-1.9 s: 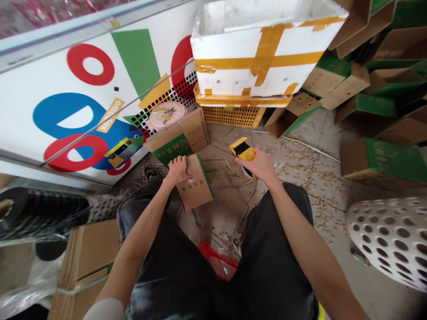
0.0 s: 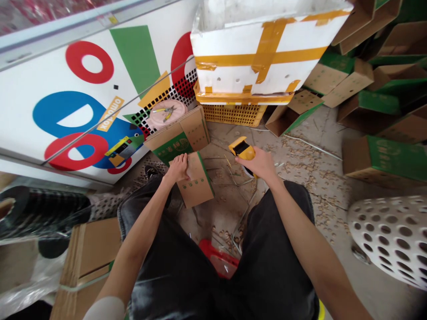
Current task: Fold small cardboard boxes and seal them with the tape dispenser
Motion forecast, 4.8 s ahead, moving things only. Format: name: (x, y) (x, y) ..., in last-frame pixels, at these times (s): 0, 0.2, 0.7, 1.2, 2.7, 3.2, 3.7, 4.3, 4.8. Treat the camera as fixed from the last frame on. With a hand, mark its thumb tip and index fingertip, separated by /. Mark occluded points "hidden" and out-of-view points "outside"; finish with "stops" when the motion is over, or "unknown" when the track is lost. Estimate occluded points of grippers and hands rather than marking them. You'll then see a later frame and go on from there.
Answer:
left hand: (187, 179)/(189, 154) (188, 178)/(188, 154) (186, 179)/(188, 154) (190, 176)/(188, 155) (190, 174)/(187, 157) (188, 175)/(187, 157) (190, 174)/(187, 157) (188, 172)/(187, 158) (188, 170)/(186, 159)

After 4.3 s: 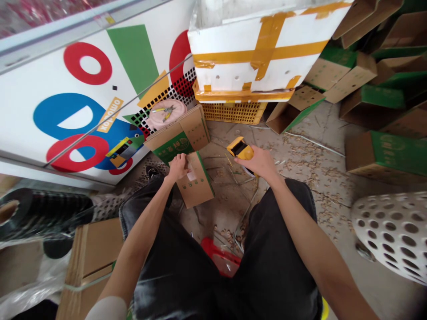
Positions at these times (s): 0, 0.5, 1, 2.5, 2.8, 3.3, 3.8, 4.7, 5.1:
small brown and green cardboard box: (195, 180) (196, 181) (196, 181) (199, 180) (198, 184) (198, 195) (199, 196) (199, 207) (198, 207)
left hand: (189, 171)/(187, 157) (188, 169)/(187, 158) (188, 168)/(187, 159) (197, 173)/(191, 155) (191, 160)/(191, 159) (199, 184)/(194, 167) (201, 192)/(192, 169) (199, 187)/(198, 180) (197, 226)/(199, 191)

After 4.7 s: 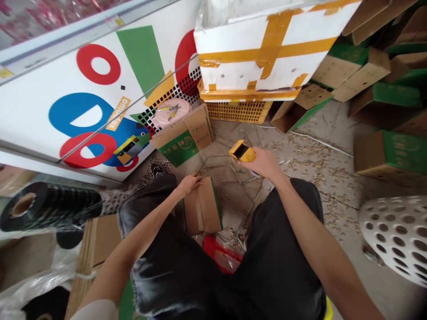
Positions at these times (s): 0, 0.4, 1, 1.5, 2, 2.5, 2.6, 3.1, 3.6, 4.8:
small brown and green cardboard box: (202, 205) (202, 205) (201, 209) (203, 215) (209, 221) stops
yellow tape dispenser: (243, 155) (247, 154) (241, 155) (240, 156) (240, 156) (240, 156) (239, 157) (239, 157) (238, 159) (235, 161)
left hand: (202, 185)/(202, 179) (201, 224)/(203, 189) (200, 192)/(196, 184) (200, 188)/(198, 188) (212, 202)/(214, 197) (211, 203)/(215, 199) (211, 202)/(214, 199) (211, 203)/(212, 197) (210, 203)/(213, 197) (209, 205)/(213, 200)
right hand: (239, 162)/(249, 157) (242, 162)/(252, 157) (237, 164)/(247, 158) (237, 165)/(247, 158) (237, 165)/(247, 159) (236, 166)/(246, 159) (236, 166)/(246, 160) (236, 167)/(246, 160) (235, 168)/(245, 161) (235, 171)/(242, 161)

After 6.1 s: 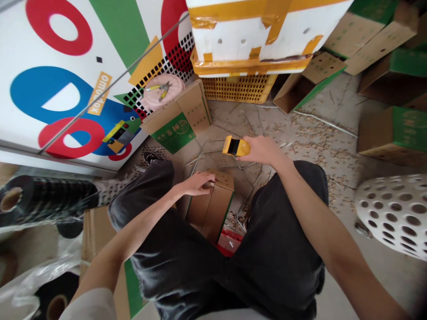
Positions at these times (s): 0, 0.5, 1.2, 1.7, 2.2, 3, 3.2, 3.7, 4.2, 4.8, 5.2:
left hand: (211, 191)/(214, 185) (212, 197)/(214, 183) (214, 188)/(212, 181) (211, 177)/(210, 180) (212, 178)/(209, 183) (209, 184)/(204, 190) (209, 192)/(204, 190) (210, 195)/(205, 188) unknown

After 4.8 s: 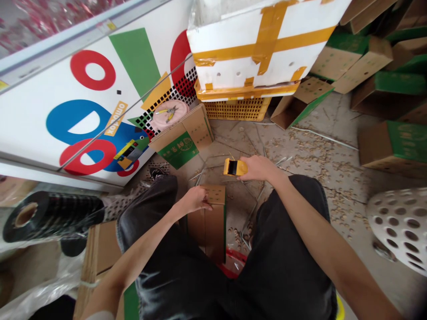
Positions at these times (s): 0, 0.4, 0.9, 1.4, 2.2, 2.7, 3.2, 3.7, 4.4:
left hand: (213, 208)/(204, 205) (211, 204)/(203, 200) (213, 210)/(199, 203) (213, 198)/(202, 199) (211, 195)/(210, 196) (211, 192)/(210, 192) (213, 194)/(212, 190) (222, 204)/(223, 191) (216, 196)/(217, 196)

